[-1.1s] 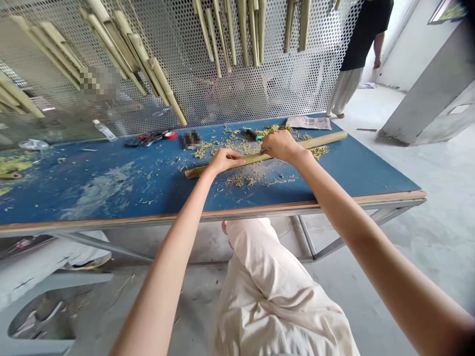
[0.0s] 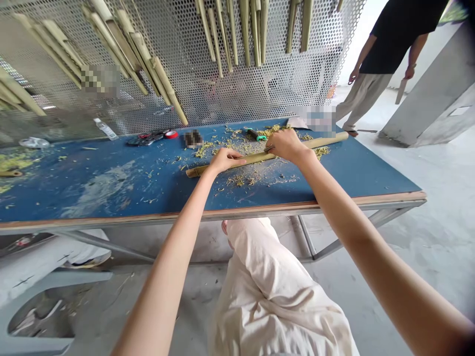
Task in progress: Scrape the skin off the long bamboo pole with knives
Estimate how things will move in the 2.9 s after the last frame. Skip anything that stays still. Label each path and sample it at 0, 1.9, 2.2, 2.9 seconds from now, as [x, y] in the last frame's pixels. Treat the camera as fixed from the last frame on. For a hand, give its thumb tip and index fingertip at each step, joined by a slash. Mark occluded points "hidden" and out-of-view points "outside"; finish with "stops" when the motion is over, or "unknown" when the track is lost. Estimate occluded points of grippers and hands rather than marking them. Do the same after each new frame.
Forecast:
folded sandpaper sheet: [268, 150] [265, 151] [281, 136] [272, 149]
right hand: [267, 149]/[264, 150] [264, 148]/[265, 152] [273, 137]/[271, 139] [273, 144]/[271, 149]

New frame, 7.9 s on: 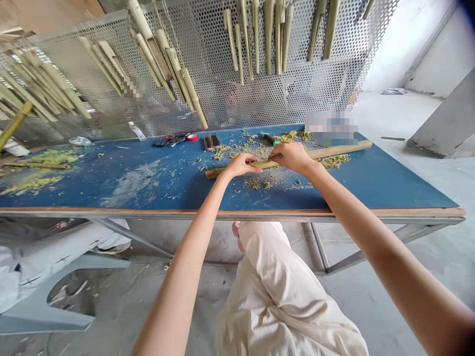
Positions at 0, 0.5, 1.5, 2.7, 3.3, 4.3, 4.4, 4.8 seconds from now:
folded sandpaper sheet: [275, 156] [275, 158] [254, 163] [257, 162] [251, 164] [244, 166] [250, 164] [244, 165]
right hand: [272, 157]/[269, 158] [271, 159]/[268, 160] [251, 163]/[249, 165] [253, 163]/[251, 163] [246, 164]/[245, 166] [241, 166]/[240, 168] [245, 165]/[244, 167] [239, 166]/[241, 169]

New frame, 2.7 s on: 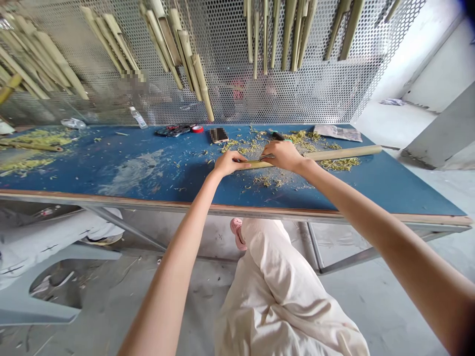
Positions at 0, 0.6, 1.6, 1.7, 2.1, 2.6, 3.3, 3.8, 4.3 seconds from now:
folded sandpaper sheet: [267, 157] [261, 159] [254, 160] [260, 159] [255, 160] [288, 155] [297, 153] stops
left hand: [253, 165]/[247, 162] [251, 165]/[247, 162] [254, 166]/[246, 163] [254, 166]/[247, 163] [253, 165]/[246, 163] [252, 164]/[246, 162] [251, 164]/[247, 161] [251, 164]/[247, 161] [269, 161]/[263, 161]
right hand: [264, 158]/[261, 158] [256, 159]/[255, 161] [251, 160]/[250, 163] [256, 160]/[253, 162] [250, 160]/[250, 163] [285, 154]/[282, 156] [293, 152]/[291, 157] stops

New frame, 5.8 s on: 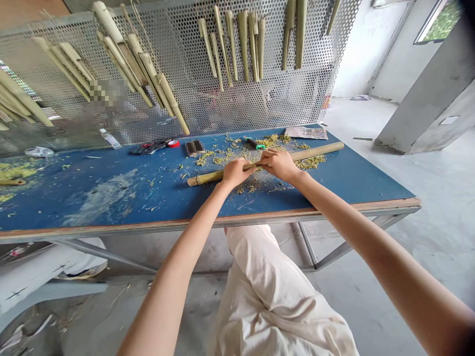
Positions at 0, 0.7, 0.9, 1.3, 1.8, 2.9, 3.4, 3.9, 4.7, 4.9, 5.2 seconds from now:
folded sandpaper sheet: [263, 163] [267, 164] [263, 165] [270, 162] [264, 165] [267, 163] [273, 162] [275, 162] [280, 162] [284, 161] [285, 161]
right hand: [261, 165]/[256, 166] [266, 165]/[262, 167] [264, 166]/[260, 169] [267, 163]/[263, 164] [262, 166]/[258, 167] [263, 164]/[260, 166] [269, 163]/[265, 163] [271, 163]/[270, 165] [273, 154]/[276, 155] stops

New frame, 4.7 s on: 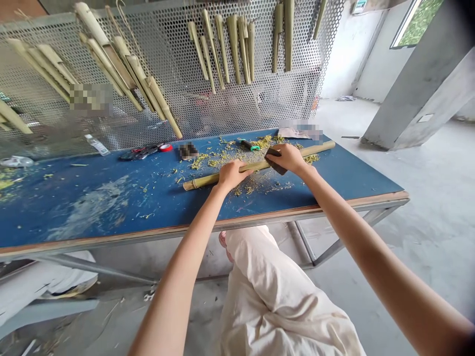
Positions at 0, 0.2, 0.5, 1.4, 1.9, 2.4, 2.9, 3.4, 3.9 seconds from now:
folded sandpaper sheet: [276, 162] [280, 162] [281, 161] [271, 162] [267, 163] [256, 151] [256, 151] [251, 151] [252, 153]
left hand: [253, 170]/[248, 168] [253, 170]/[248, 168] [253, 170]/[249, 168] [252, 170]/[248, 167] [258, 157]/[255, 168] [248, 150]/[243, 161] [244, 147]/[243, 160] [240, 146]/[241, 157] [242, 151]/[244, 156]
right hand: [268, 155]/[272, 156] [269, 157]/[270, 155] [270, 158]/[269, 157] [260, 153]/[265, 159] [257, 150]/[266, 163] [259, 147]/[265, 154] [259, 149]/[277, 154] [258, 150]/[264, 158] [262, 145]/[265, 154]

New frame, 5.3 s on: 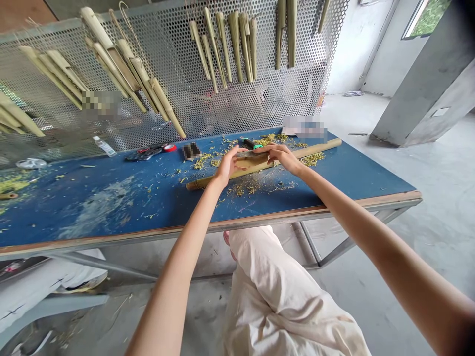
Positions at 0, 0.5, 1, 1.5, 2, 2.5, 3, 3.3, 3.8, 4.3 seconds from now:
folded sandpaper sheet: [252, 159] [254, 160] [254, 160] [259, 155] [262, 157] [263, 157] [263, 158] [264, 158] [283, 135] [272, 154]
left hand: [243, 147]/[248, 152] [252, 153]/[248, 154] [247, 151]/[244, 152] [255, 162]/[247, 160] [258, 159]/[253, 165] [259, 162]/[253, 166] [260, 162]/[252, 168] [259, 160]/[254, 167] [252, 155]/[248, 161] [252, 165]/[251, 167]
right hand: [265, 152]/[256, 156] [260, 154]/[260, 152] [264, 143]/[261, 150] [256, 158]/[253, 159] [256, 161]/[261, 160] [255, 163]/[259, 161] [255, 165]/[259, 163] [255, 165]/[259, 161] [273, 139]/[276, 140] [268, 156]/[271, 155]

